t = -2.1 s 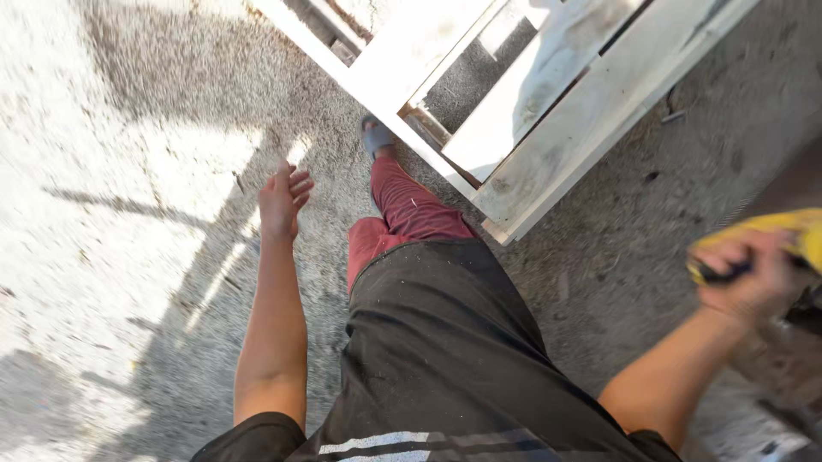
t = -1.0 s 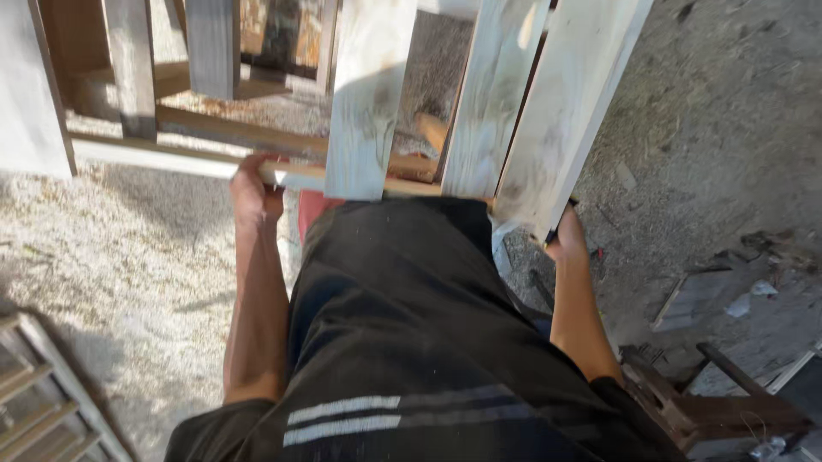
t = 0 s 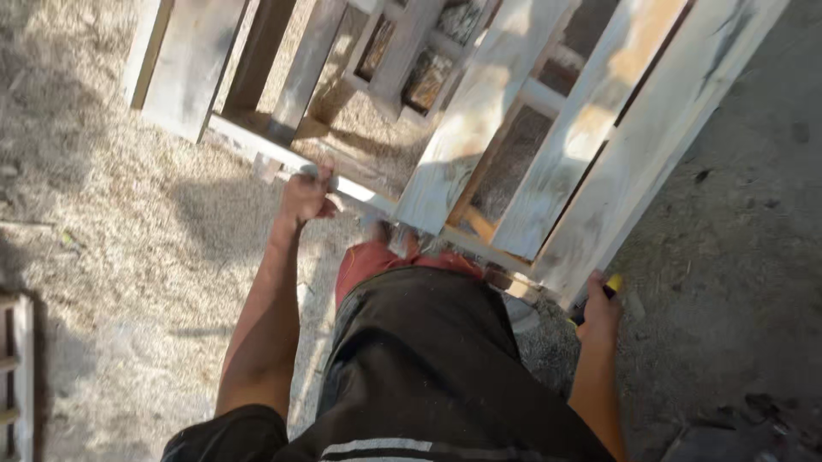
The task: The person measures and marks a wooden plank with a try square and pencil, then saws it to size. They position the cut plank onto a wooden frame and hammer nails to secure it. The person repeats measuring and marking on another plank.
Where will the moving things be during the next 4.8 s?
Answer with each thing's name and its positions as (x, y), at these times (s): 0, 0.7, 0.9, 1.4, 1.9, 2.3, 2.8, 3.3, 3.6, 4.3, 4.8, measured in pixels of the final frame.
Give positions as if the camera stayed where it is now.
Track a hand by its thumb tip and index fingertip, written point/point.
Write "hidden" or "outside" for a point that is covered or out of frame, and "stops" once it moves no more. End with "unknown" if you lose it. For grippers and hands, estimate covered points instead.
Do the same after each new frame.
hand saw with yellow handle: (598, 295) (599, 160) (615, 152) (594, 187) stops
large slatted wooden frame: (450, 128) (447, 103) stops
left hand: (335, 179)/(326, 196) outside outside outside outside outside outside outside outside outside outside
right hand: (604, 270)/(595, 280) (532, 249)/(551, 238) (518, 240)/(547, 215) (273, 99)/(282, 125) outside/(295, 13) outside outside outside outside outside outside

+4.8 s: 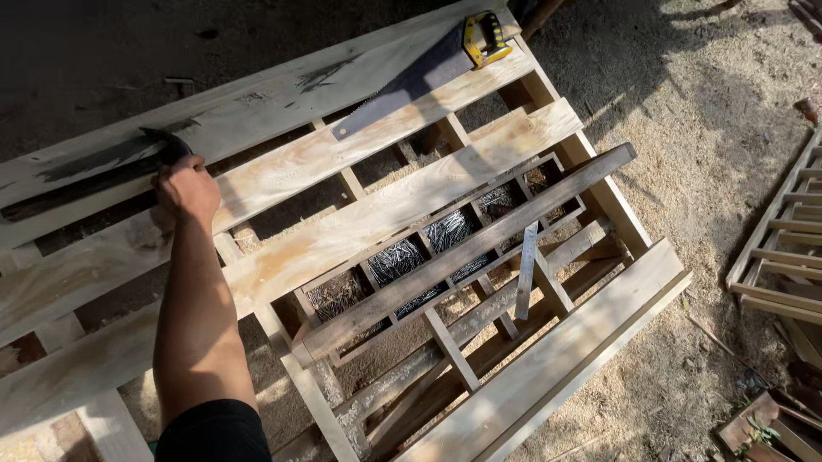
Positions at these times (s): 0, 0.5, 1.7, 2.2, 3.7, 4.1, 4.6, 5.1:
black claw hammer: (109, 177) (150, 400) (764, 298) (725, 235) (811, 238) (750, 249) (813, 233) (778, 234)
left hand: (201, 154)/(200, 148) (88, 379)/(120, 352) (558, 306)/(549, 309) (616, 247)/(606, 251) (671, 231)/(668, 227) (675, 234)/(673, 233) (686, 272)/(652, 233) (681, 275)/(655, 230)
right hand: (585, 437)/(588, 433) outside/(421, 414) (721, 306)/(713, 308) (685, 243)/(680, 246) (784, 270)/(758, 272) (734, 274)/(728, 281) (788, 265)/(764, 275) (756, 249)/(743, 267)

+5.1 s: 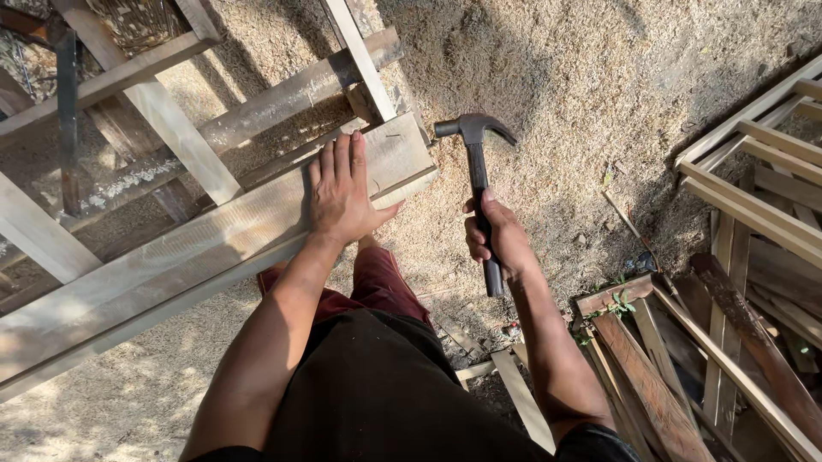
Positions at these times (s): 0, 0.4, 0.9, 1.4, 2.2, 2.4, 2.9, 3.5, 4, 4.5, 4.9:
black claw hammer: (479, 180) (489, 176) (432, 157) (451, 170) (430, 181) (427, 184) (422, 195) (466, 220) (456, 231) (474, 252) (443, 223)
left hand: (399, 205)/(354, 131) (398, 211)/(353, 135) (392, 205)/(350, 137) (392, 204)/(348, 136) outside outside outside (394, 174)/(402, 165) (403, 170)/(411, 165) (339, 163)/(327, 150) (337, 164)/(327, 160)
right hand: (491, 189)/(466, 212) (482, 211)/(472, 219) (438, 203)/(447, 208) (446, 207)/(456, 212) (422, 216)/(434, 229) (417, 216)/(427, 231) (406, 215)/(420, 228) (447, 251)/(448, 267) (441, 257)/(455, 259) (444, 269)/(455, 269) (431, 258)/(439, 262)

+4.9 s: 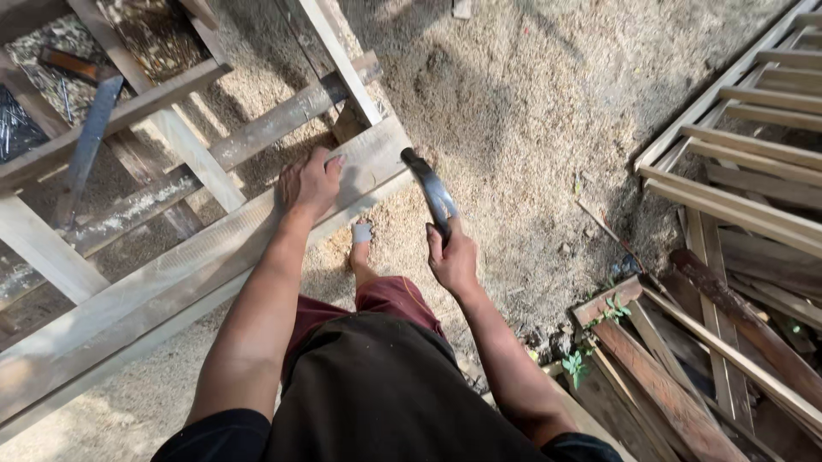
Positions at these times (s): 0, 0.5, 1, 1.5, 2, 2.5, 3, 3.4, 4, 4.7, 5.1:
black claw hammer: (437, 199) (412, 197) (410, 201) (338, 246) (323, 252) (286, 278) (263, 259) (276, 408) (356, 366) (273, 249) (276, 251)
left hand: (338, 158)/(328, 159) (335, 162)/(325, 156) (129, 235)/(126, 224) outside outside (229, 218)/(236, 212) (240, 224)/(243, 218) (202, 307)/(136, 259) (209, 327)/(143, 265) (205, 328)/(139, 261) (1, 215)/outside
right hand: (430, 230)/(437, 237) (415, 225)/(428, 231) (397, 215)/(398, 230) (325, 268)/(326, 291) (310, 269)/(309, 292) (270, 308)/(276, 325) (261, 295)/(279, 306) (224, 438)/(233, 390) (263, 376)/(273, 346) (279, 287)/(292, 295) (282, 282)/(299, 295)

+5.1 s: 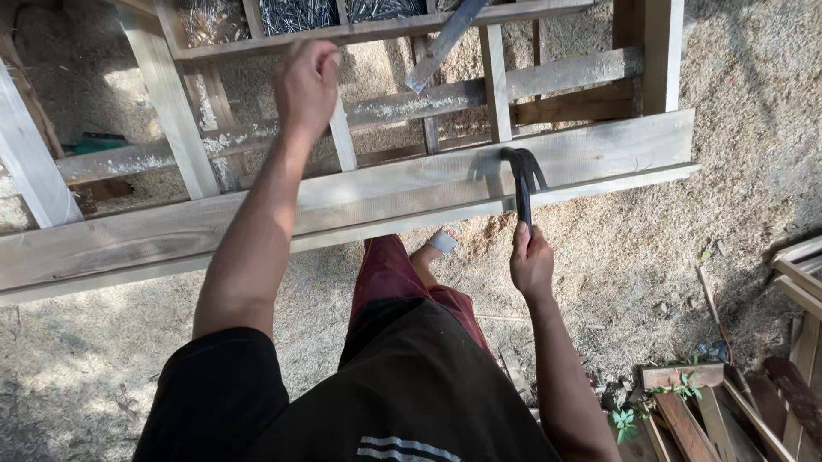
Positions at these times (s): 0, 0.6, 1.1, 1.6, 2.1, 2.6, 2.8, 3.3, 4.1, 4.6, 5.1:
black claw hammer: (523, 195) (543, 209) (554, 240) (539, 236) (532, 231) (534, 205) (522, 225) (508, 235) (497, 226) (378, 236) (379, 238)
small steel nail: hidden hidden hidden hidden hidden hidden hidden hidden (325, 159) (340, 189) (337, 203)
right hand: (523, 225)/(517, 244) (542, 240)/(521, 261) (554, 275)/(529, 290) (543, 270)/(536, 280) (540, 268)/(528, 282) (534, 257)/(519, 272) (525, 264)/(516, 280) (502, 254)/(486, 278) (485, 250)/(465, 273) (373, 280)/(382, 292) (382, 273)/(386, 295)

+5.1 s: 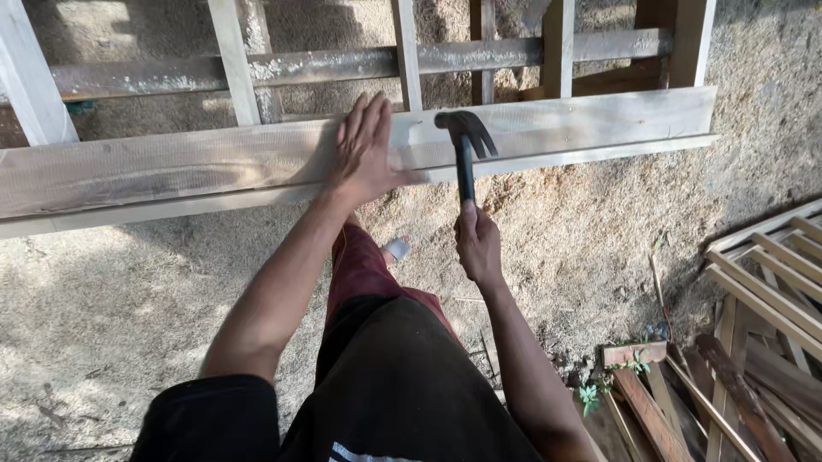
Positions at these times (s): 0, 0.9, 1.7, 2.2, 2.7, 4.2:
black claw hammer: (464, 160) (449, 139) (441, 148) (439, 145) (465, 159) (470, 168)
left hand: (414, 169)/(381, 101) (363, 196)/(325, 112) (363, 185)/(324, 105) outside unknown
right hand: (470, 195)/(462, 223) (459, 186)/(449, 213) (446, 179)/(443, 201) (444, 181)/(445, 204) (471, 190)/(452, 219) (486, 222)/(472, 245)

